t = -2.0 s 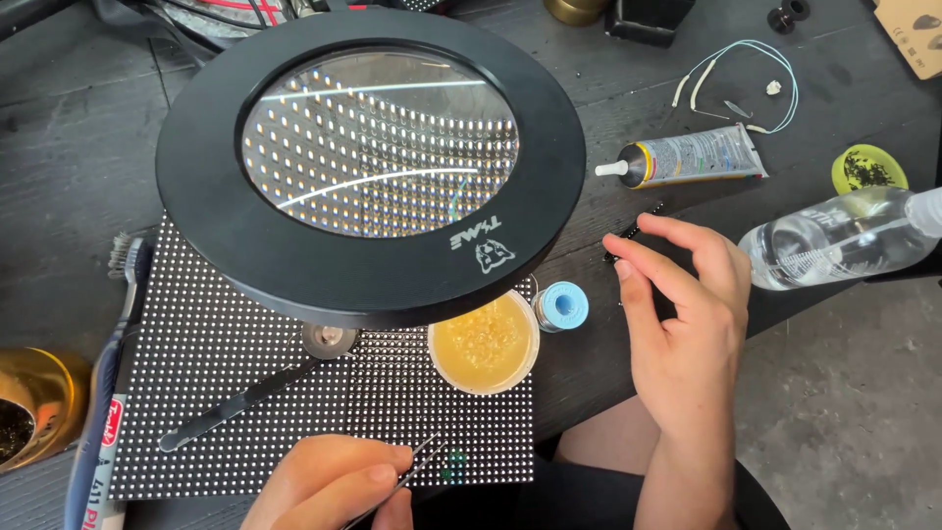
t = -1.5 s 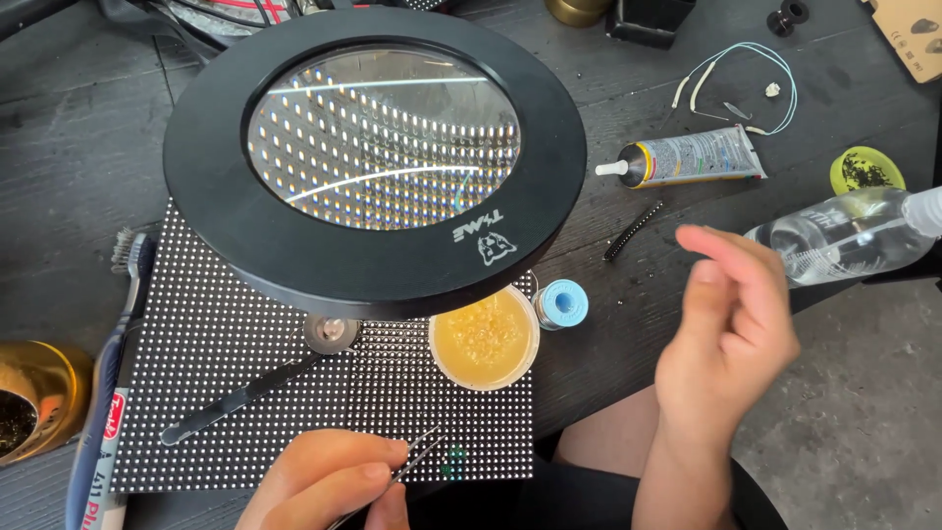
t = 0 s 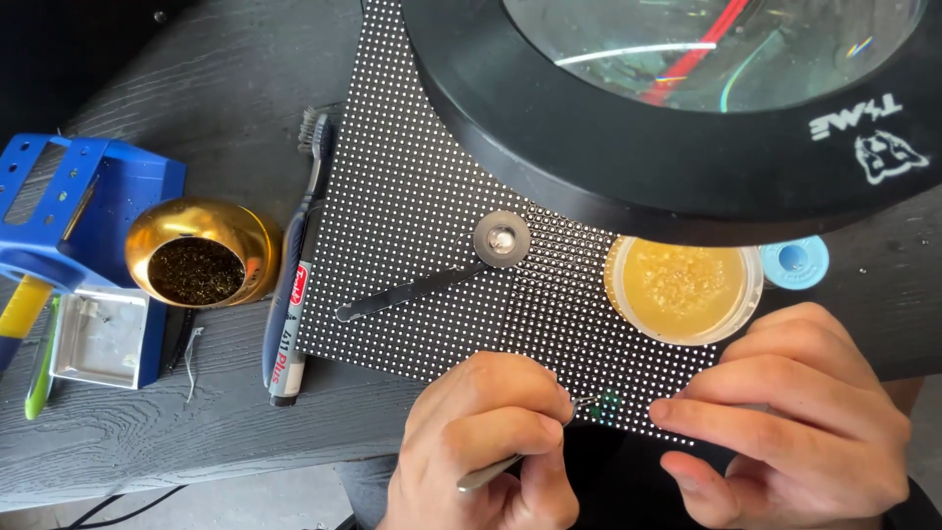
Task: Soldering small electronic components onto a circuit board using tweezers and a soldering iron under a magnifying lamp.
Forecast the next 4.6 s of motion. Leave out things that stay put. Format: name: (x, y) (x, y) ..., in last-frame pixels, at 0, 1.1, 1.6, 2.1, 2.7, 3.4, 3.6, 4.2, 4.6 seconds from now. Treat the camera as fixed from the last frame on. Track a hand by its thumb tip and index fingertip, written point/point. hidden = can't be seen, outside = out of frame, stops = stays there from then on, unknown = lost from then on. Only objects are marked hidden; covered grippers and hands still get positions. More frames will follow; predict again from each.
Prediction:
curved metal tweezers: (512, 456) (536, 479) (511, 453) (488, 438) (492, 439) (490, 437) (485, 438) stops
left hand: (557, 430)/(547, 438) (551, 503)/(553, 482) (529, 470)/(481, 481) (507, 450)/(479, 447) (484, 454)/(490, 452) (486, 456)/(485, 453) (480, 461)/(481, 451) (489, 459)/(483, 450) (480, 460)/(476, 457)
right hand: (669, 456)/(654, 402) (613, 407)/(630, 390) (608, 386)/(627, 371) (595, 383)/(610, 368) (586, 391)/(605, 373) stops

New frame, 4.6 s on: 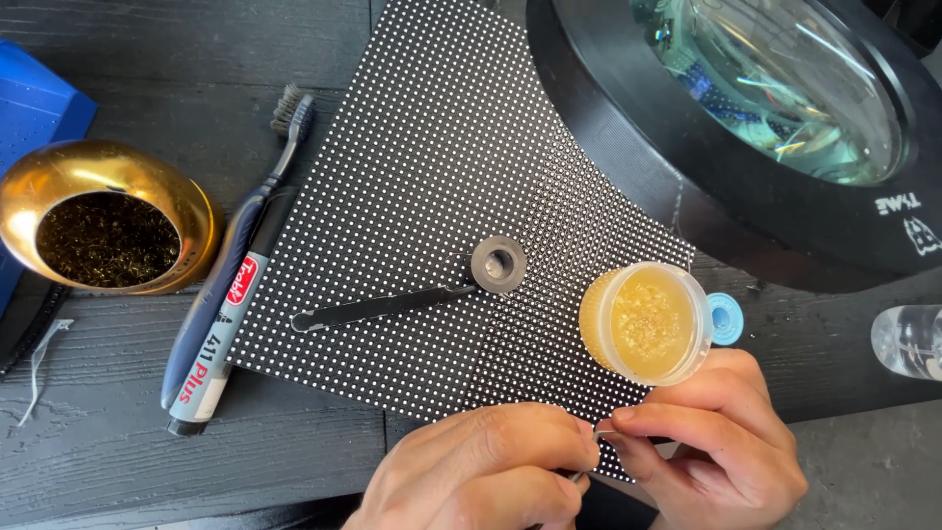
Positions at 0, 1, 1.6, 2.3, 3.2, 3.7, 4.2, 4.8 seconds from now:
curved metal tweezers: (573, 477) (566, 474) (529, 467) (573, 476) (600, 482) (567, 483) (581, 475) (581, 477)
left hand: (580, 499)/(565, 495) (573, 501)/(559, 497) (558, 475)/(516, 476) (604, 480)/(578, 467) (636, 487)/(608, 476) (614, 451)/(587, 472) (632, 432)/(603, 462) (630, 426)/(606, 460)
right hand: (605, 427)/(620, 412) (604, 428)/(615, 411) (608, 426)/(630, 415) (618, 429)/(636, 416) (623, 431)/(638, 416) (655, 435)/(662, 419) (662, 433)/(661, 417) (661, 439)/(660, 418)

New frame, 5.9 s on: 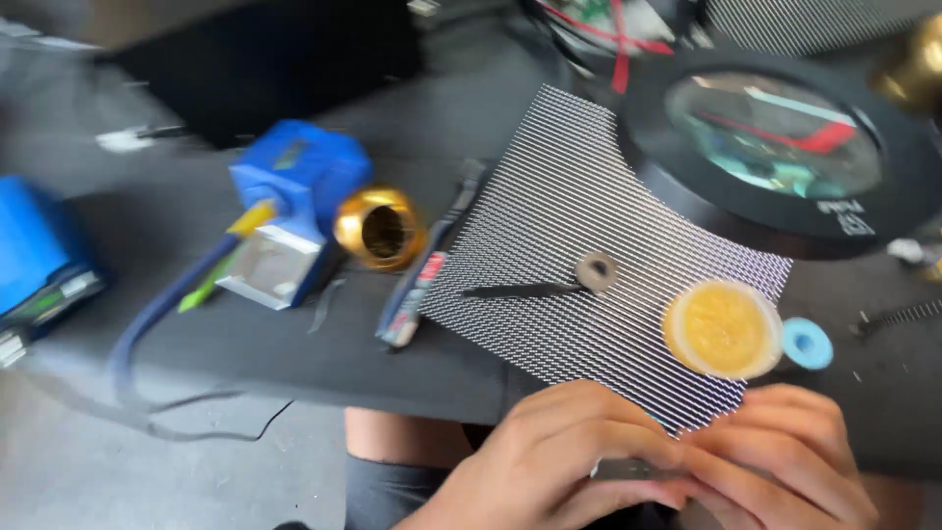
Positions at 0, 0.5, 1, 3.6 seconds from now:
curved metal tweezers: (636, 470) hidden hidden (708, 458)
blue and yellow soldering iron: (238, 233) (238, 233) (238, 233) (573, 495)
left hand: (671, 506)/(674, 453) outside (101, 392)/(105, 336) (511, 414)/(471, 431)

